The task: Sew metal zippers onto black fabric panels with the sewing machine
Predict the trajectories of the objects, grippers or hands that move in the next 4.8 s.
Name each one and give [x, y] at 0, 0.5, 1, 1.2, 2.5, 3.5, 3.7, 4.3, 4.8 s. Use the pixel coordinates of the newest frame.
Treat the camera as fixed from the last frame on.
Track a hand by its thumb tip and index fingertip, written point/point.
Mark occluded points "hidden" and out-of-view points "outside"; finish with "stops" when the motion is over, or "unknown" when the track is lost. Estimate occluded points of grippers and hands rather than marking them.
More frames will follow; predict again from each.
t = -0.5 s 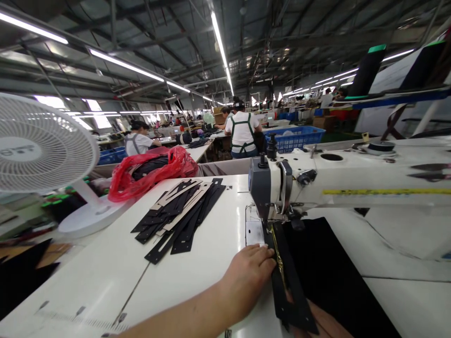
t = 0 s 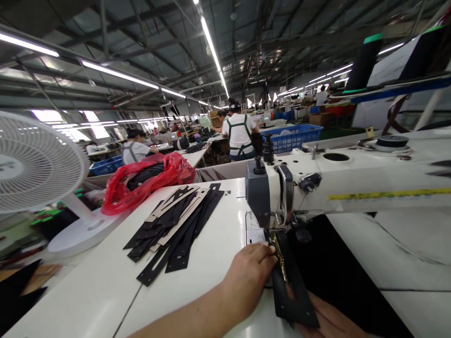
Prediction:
black fabric panel with metal zipper: [321, 272] [318, 259] [301, 262] [301, 269] [311, 259] [310, 244] [309, 242] [299, 234] [295, 234]
left hand: [274, 266]/[281, 261] [269, 259]/[275, 258] [268, 269]/[280, 256] [276, 271]/[285, 259] [275, 289]/[282, 279] [277, 270]/[282, 267] [276, 266]/[281, 262] [272, 252]/[276, 252] [270, 250]/[272, 251]

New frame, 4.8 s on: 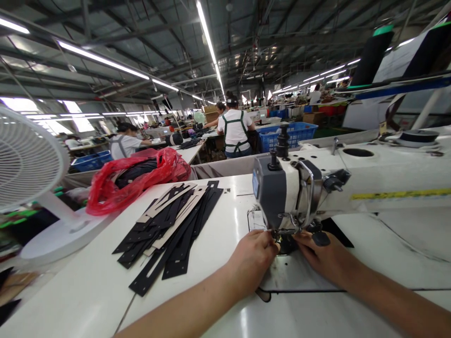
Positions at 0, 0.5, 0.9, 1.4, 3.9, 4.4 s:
black fabric panel with metal zipper: [302, 235] [302, 234] [304, 234] [304, 235] [348, 303] [351, 300]
left hand: [277, 252]/[278, 252] [277, 252]/[280, 250] [277, 252]/[280, 252] [276, 251]/[279, 252] [280, 267]/[285, 260] [272, 245]/[278, 247]

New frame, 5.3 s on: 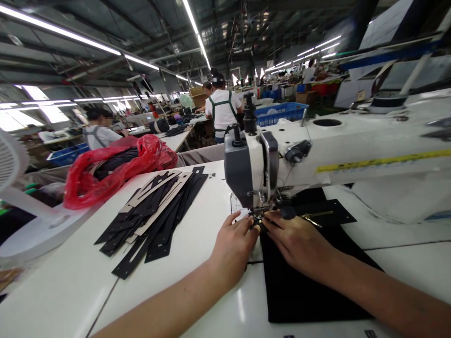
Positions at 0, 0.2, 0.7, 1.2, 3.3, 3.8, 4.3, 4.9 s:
black fabric panel with metal zipper: [314, 268] [312, 271] [304, 260] [307, 257] [301, 262] [307, 264] [307, 268] [310, 271]
left hand: [256, 231]/[262, 230] [256, 233]/[262, 230] [256, 227]/[260, 228] [253, 226]/[256, 228] [266, 229]/[268, 229] [256, 250]/[258, 250] [254, 249]/[257, 251] [257, 248]/[259, 249]
right hand: [273, 229]/[262, 224] [273, 230]/[262, 225] [275, 225]/[259, 220] [273, 221]/[258, 218] [305, 300]/[271, 279] [303, 214]/[297, 208] unknown

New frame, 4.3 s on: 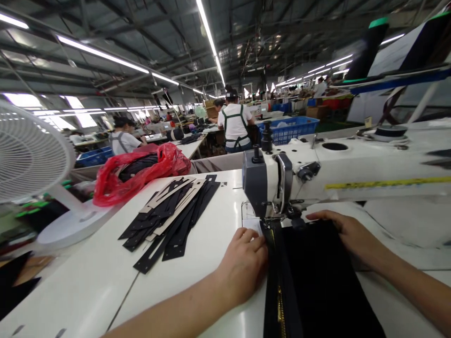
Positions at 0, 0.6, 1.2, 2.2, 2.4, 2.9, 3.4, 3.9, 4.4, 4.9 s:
black fabric panel with metal zipper: [317, 282] [320, 286] [307, 293] [309, 286] [311, 275] [315, 269] [319, 267] [314, 263] [307, 247] [302, 240]
left hand: [264, 258]/[267, 260] [268, 257]/[269, 258] [266, 254]/[276, 248] [267, 253]/[276, 246] [269, 268]/[280, 247] [269, 286]/[280, 259] [278, 288]/[286, 276] [276, 278]/[283, 271] [271, 258]/[278, 250] [270, 243]/[275, 242]

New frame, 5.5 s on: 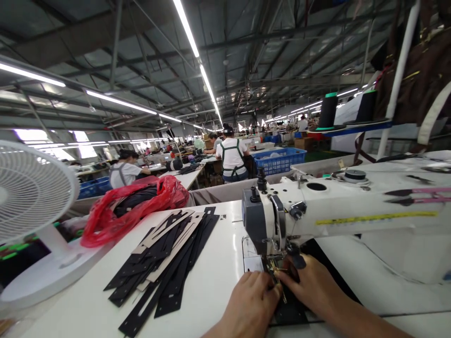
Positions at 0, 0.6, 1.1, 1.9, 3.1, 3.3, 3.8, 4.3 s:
black fabric panel with metal zipper: [304, 277] [307, 276] [296, 261] [304, 266] [295, 260] [296, 260] [294, 258] [293, 258]
left hand: [275, 297]/[282, 285] [269, 300]/[278, 286] [278, 285]/[277, 284] [276, 281]/[276, 288] [275, 281]/[273, 281] [275, 281]/[273, 281] [272, 278]/[271, 284] [270, 276]/[270, 279]
right hand: [284, 266]/[286, 270] [289, 303]/[283, 279] [288, 280]/[284, 284] [295, 286]/[277, 279] [288, 275]/[272, 271] [287, 274]/[272, 271] [285, 274]/[273, 272] [285, 270]/[273, 267]

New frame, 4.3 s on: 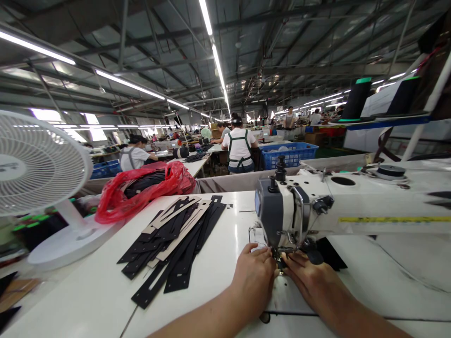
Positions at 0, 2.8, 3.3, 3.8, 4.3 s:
black fabric panel with metal zipper: [303, 253] [338, 319] [338, 315] [340, 318] [338, 312]
left hand: [278, 269]/[278, 272] [274, 279]/[281, 274] [276, 280]/[280, 275] [275, 279]/[280, 275] [276, 274]/[277, 273]

